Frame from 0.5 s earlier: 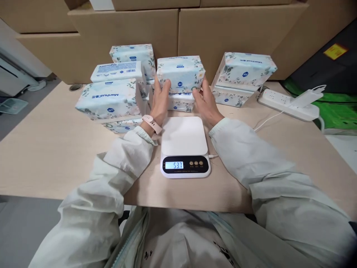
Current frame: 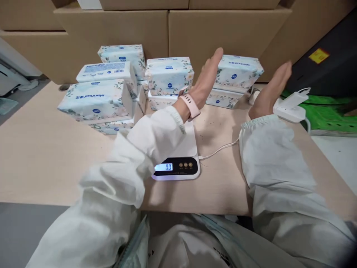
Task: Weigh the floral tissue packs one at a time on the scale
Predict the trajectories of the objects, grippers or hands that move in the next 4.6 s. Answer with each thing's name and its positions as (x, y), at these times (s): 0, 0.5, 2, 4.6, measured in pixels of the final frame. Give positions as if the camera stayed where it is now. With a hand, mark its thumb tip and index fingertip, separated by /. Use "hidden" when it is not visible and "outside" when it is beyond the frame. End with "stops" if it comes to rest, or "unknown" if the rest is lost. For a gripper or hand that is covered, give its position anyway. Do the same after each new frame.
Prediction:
floral tissue pack: (237, 72) (233, 72) (168, 96) (168, 96)
floral tissue pack: (225, 98) (225, 98) (225, 98) (213, 92)
left hand: (211, 53)/(224, 54) (197, 89)/(211, 68) (130, 140)/(141, 123) unknown

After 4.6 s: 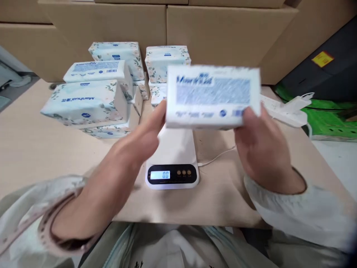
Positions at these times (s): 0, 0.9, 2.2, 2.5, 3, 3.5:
floral tissue pack: (213, 97) (171, 130) stops
right hand: (245, 102)/(231, 87) (226, 144)/(221, 125) (228, 148)/(213, 133) stops

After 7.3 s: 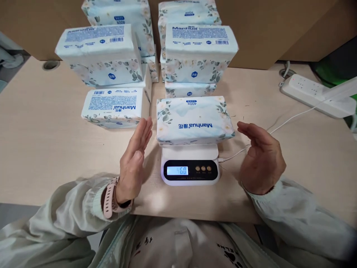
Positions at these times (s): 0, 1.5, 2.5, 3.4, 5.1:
floral tissue pack: (194, 121) (194, 121) (257, 104) (251, 97) (251, 97)
floral tissue pack: (114, 108) (114, 108) (114, 108) (111, 112) (195, 117)
left hand: (140, 151)/(145, 120) (141, 150)/(150, 123) (257, 101)/(253, 99) (59, 129)/(91, 114) (133, 134)/(144, 121)
right hand: (274, 151)/(247, 127) (266, 153)/(250, 127) (252, 113)/(284, 95) (122, 110)/(122, 98) (258, 145)/(248, 128)

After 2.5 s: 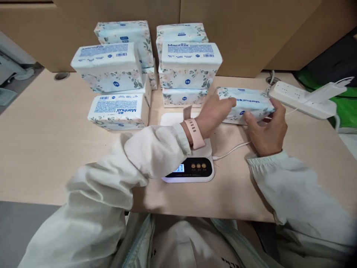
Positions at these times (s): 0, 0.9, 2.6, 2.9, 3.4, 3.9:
floral tissue pack: (244, 106) (233, 97) stops
floral tissue pack: (118, 112) (114, 112) (245, 68) stops
left hand: (241, 102)/(238, 101) (69, 127)/(98, 114) (133, 130)/(143, 120) stops
right hand: (242, 115)/(269, 98) (124, 109)/(125, 100) (244, 140)/(235, 125) (244, 140)/(235, 125) (244, 142)/(236, 125) (241, 139)/(234, 125)

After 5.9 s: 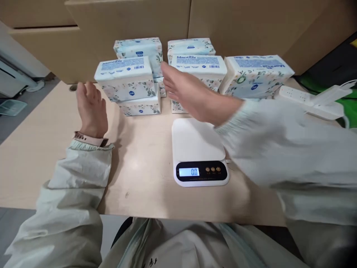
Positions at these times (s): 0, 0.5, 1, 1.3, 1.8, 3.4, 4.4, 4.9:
floral tissue pack: (126, 78) (169, 78) (202, 121) (202, 121) (202, 121) (202, 121) (253, 111) (259, 107)

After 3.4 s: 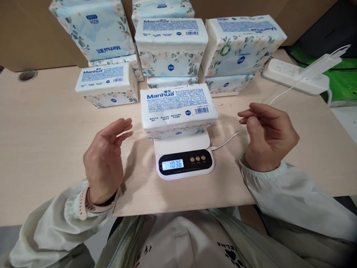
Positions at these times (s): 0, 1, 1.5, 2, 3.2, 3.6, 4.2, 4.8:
floral tissue pack: (171, 47) (171, 47) (171, 47) (171, 47) (185, 41) stops
floral tissue pack: (178, 110) (240, 92) (243, 90) stops
floral tissue pack: (108, 85) (108, 85) (108, 85) (128, 85) (189, 121) (189, 121) (182, 112) (184, 111)
right hand: (246, 118)/(251, 105) (250, 104)/(273, 85) unknown

